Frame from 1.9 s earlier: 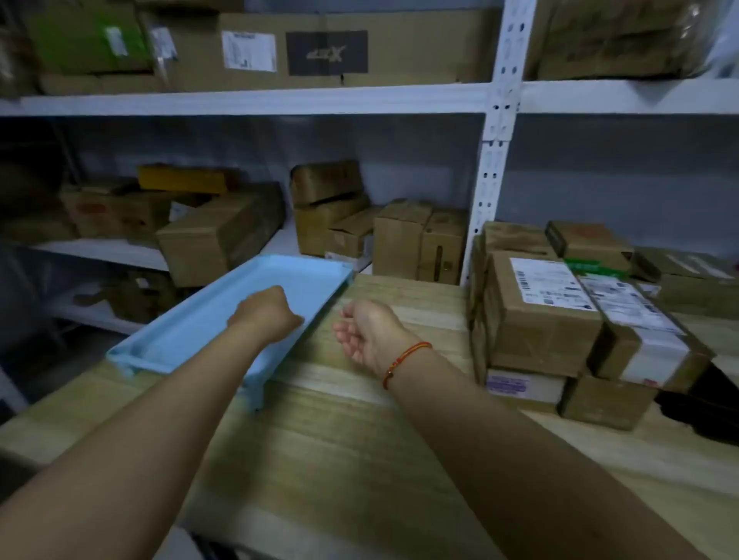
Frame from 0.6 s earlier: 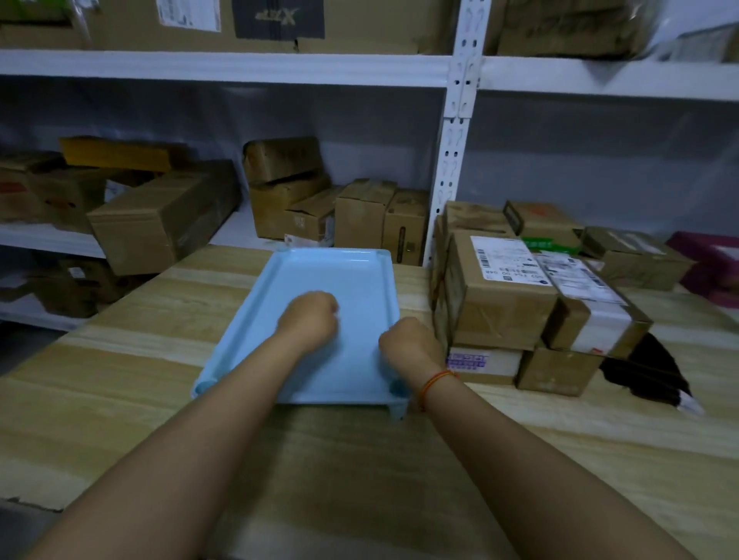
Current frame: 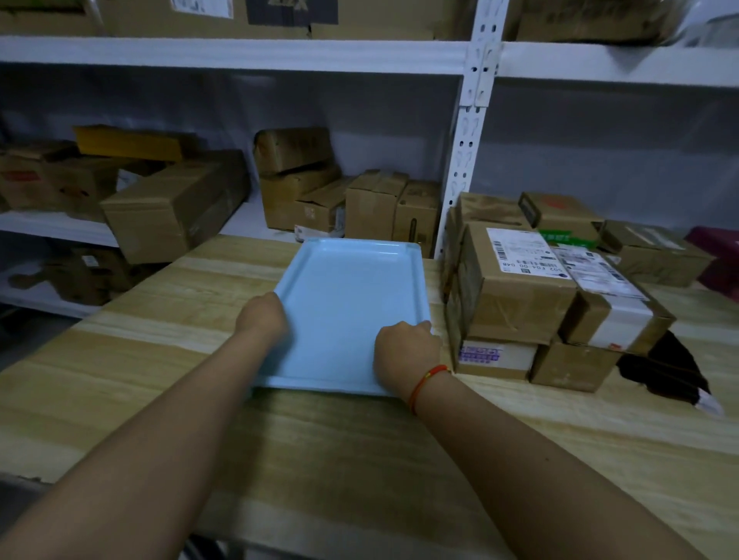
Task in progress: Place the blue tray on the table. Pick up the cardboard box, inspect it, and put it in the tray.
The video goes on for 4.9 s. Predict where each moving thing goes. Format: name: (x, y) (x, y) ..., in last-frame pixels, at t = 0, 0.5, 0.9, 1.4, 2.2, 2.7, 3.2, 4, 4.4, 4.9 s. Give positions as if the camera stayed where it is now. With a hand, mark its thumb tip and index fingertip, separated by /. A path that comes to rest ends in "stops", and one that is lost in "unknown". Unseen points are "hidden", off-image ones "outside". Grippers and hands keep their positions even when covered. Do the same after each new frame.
blue plastic tray: (346, 309) (367, 305) (379, 303) (407, 267) stops
taped cardboard box with white label: (515, 281) (515, 281) (515, 281) (507, 282) (511, 225) (477, 226) (482, 210) (483, 253) (457, 236) (469, 250)
left hand: (272, 314)/(268, 307) (293, 314)/(286, 302) (303, 305)/(296, 295) (492, 235)/(486, 249) (486, 215)/(491, 212) (462, 232)/(445, 226) (505, 263)/(438, 195) (459, 268)/(456, 263) (467, 275)/(420, 247) (424, 255)/(432, 236)
right hand: (394, 352)/(394, 346) (405, 353)/(408, 344) (405, 334)/(404, 338) (549, 247)/(573, 246) (552, 224)/(554, 218) (522, 229)/(526, 223) (478, 242)/(511, 232) (521, 256)/(498, 264) (494, 243)/(500, 247) (504, 255)/(481, 264)

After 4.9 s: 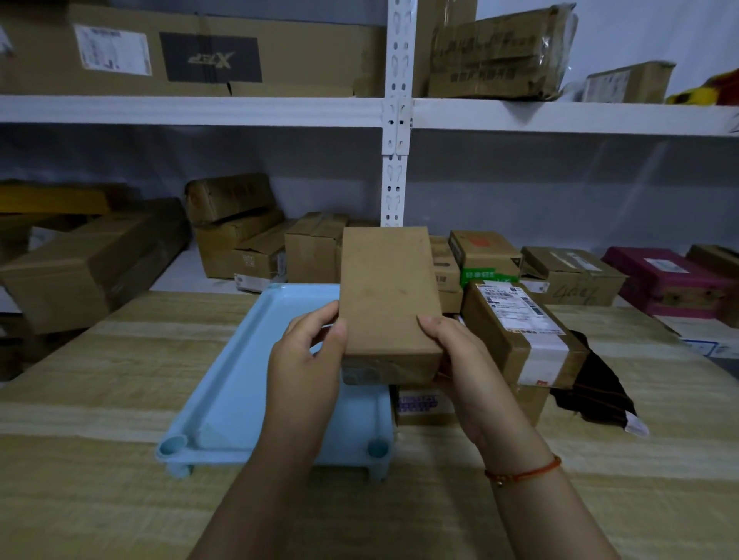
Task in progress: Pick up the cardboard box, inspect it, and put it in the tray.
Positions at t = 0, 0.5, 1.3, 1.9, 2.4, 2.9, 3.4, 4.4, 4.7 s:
taped cardboard box with white label: (389, 303) (392, 304) (377, 308) (375, 310) (368, 325) (360, 317) (376, 340) (363, 326) (365, 341)
left hand: (338, 316)/(347, 295) (322, 313)/(333, 289) (336, 299)/(373, 318) (367, 354)/(345, 310) (317, 292)/(354, 311) (336, 312)/(347, 306) (368, 360)/(349, 293) (343, 353)/(297, 282) (338, 363)/(322, 292)
right hand: (416, 311)/(402, 316) (437, 292)/(404, 306) (423, 319)/(396, 327) (412, 308)/(400, 302) (398, 341)/(402, 311) (406, 348)/(393, 331) (428, 299)/(396, 309) (420, 370)/(393, 341) (414, 367)/(389, 330)

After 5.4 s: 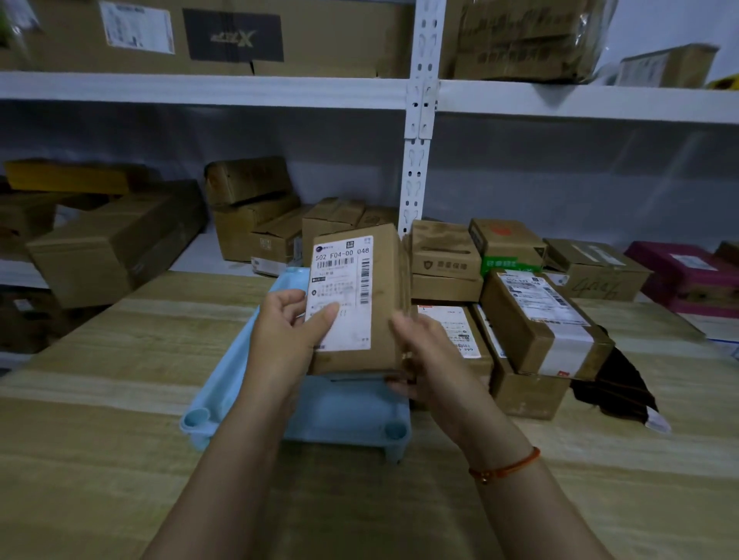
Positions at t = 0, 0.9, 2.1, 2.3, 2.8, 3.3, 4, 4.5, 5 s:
taped cardboard box with white label: (358, 303) (294, 304) (297, 279) (300, 281) (306, 285) stops
narrow cardboard box with white tape and label: (545, 321) (545, 321) (545, 321) (545, 321) (545, 321) (537, 321) (499, 302) (453, 286) (470, 295)
left hand: (334, 306)/(311, 294) (274, 302)/(272, 297) (289, 308)/(297, 306) (291, 311)/(299, 313) (437, 291)/(438, 285) (528, 305)/(534, 319) (474, 318)/(461, 330) (445, 340)/(411, 314) (476, 352)/(438, 320)
right hand: (384, 316)/(389, 314) (298, 308)/(308, 317) (311, 316)/(320, 298) (331, 308)/(336, 293) (485, 282)/(480, 273) (591, 325)/(572, 344) (553, 345)/(541, 340) (480, 337)/(499, 317) (464, 327)/(492, 315)

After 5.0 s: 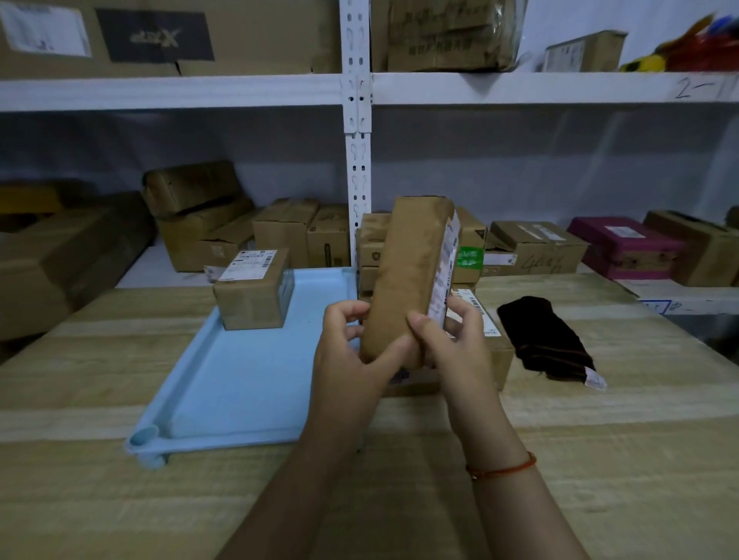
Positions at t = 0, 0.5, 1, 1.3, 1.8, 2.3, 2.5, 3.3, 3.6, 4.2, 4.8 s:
narrow cardboard box with white tape and label: (412, 281) (409, 288) (391, 295) (391, 292) (369, 295) (380, 286) (372, 283) (369, 295) (366, 283) (342, 286) (328, 286)
left hand: (414, 334)/(378, 308) (363, 301)/(378, 301) (408, 291)/(347, 249) (383, 301)/(341, 254) (334, 298)/(335, 295) (375, 283)/(355, 294) (381, 288)/(365, 299) (374, 331)/(358, 296) (370, 344)/(339, 274) (344, 322)/(349, 293) (308, 284)/(332, 291)
right hand: (404, 312)/(433, 298) (408, 323)/(423, 306) (378, 353)/(431, 283) (378, 347)/(434, 280) (415, 340)/(424, 311) (382, 332)/(428, 291) (363, 341)/(413, 284) (405, 312)/(392, 300) (396, 312)/(387, 291) (393, 316)/(381, 301) (386, 316)/(377, 311)

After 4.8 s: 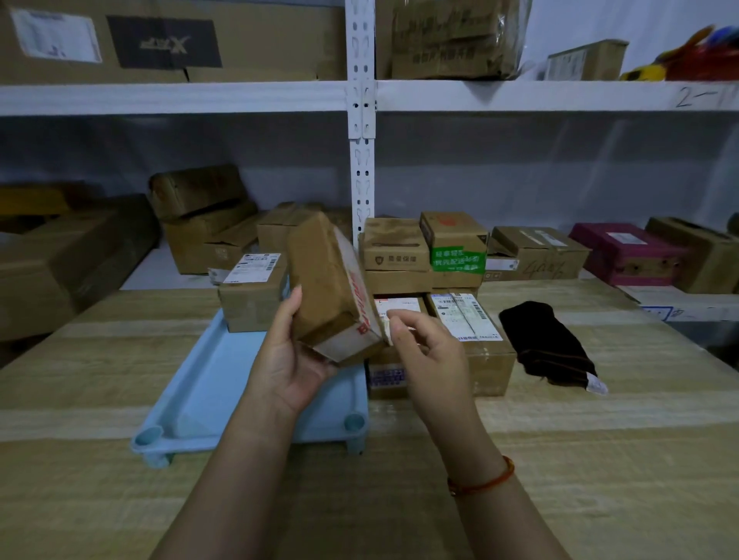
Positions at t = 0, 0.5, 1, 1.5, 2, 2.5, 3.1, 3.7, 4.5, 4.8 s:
narrow cardboard box with white tape and label: (333, 289) (306, 322) (309, 323) (304, 305) (308, 285) (311, 284) (308, 277) stops
flat stained cardboard box: (395, 244) (395, 244) (395, 244) (395, 244) (395, 244) (395, 244) (395, 242) (393, 246) (349, 262) (340, 257)
left hand: (313, 287)/(336, 293) (328, 326)/(274, 307) (322, 315)/(289, 313) (278, 327)/(278, 321) (295, 322)/(304, 307) (330, 313)/(337, 313) (371, 260)/(366, 239) (369, 245)/(370, 245) (311, 313)/(306, 291) (351, 297)/(323, 290)
right hand: (389, 319)/(381, 314) (328, 366)/(322, 345) (334, 359)/(333, 352) (322, 340)/(321, 335) (316, 327)/(316, 317) (345, 304)/(340, 296) (429, 266)/(424, 255) (417, 259)/(417, 253) (376, 301)/(390, 286) (349, 316)/(376, 285)

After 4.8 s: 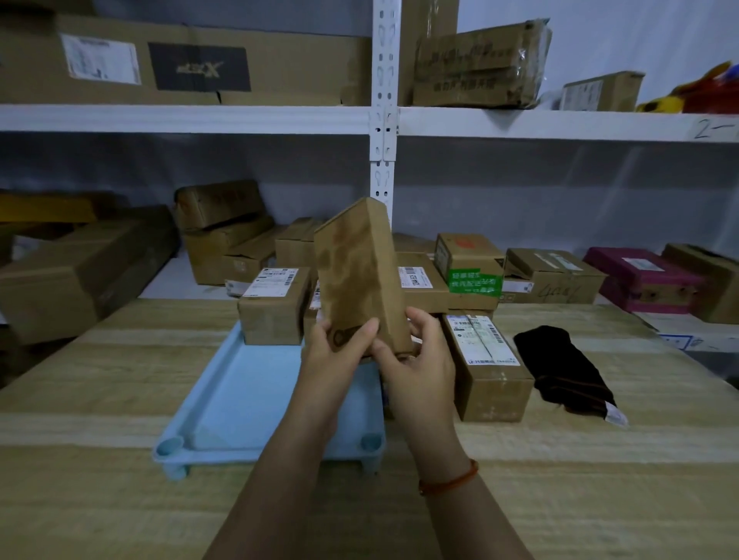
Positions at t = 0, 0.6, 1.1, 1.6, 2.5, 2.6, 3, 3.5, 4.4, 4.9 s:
flat stained cardboard box: (361, 277) (341, 283) (347, 294) (352, 293) (339, 301) (337, 304) (346, 304) (353, 329) (341, 301) (360, 303)
left hand: (374, 318)/(344, 309) (326, 313)/(363, 311) (305, 323)/(360, 323) (312, 331)/(311, 321) (374, 345)/(317, 310) (379, 356)/(307, 306) (378, 366)/(288, 291) (294, 324)/(317, 324) (322, 368)/(305, 319) (323, 372)/(314, 316)
right hand: (370, 336)/(398, 306) (370, 341)/(365, 330) (389, 349)/(377, 341) (386, 354)/(394, 326) (349, 375)/(367, 345) (353, 371)/(366, 340) (357, 351)/(379, 307) (383, 356)/(395, 321) (385, 359)/(380, 337) (374, 363)/(379, 337)

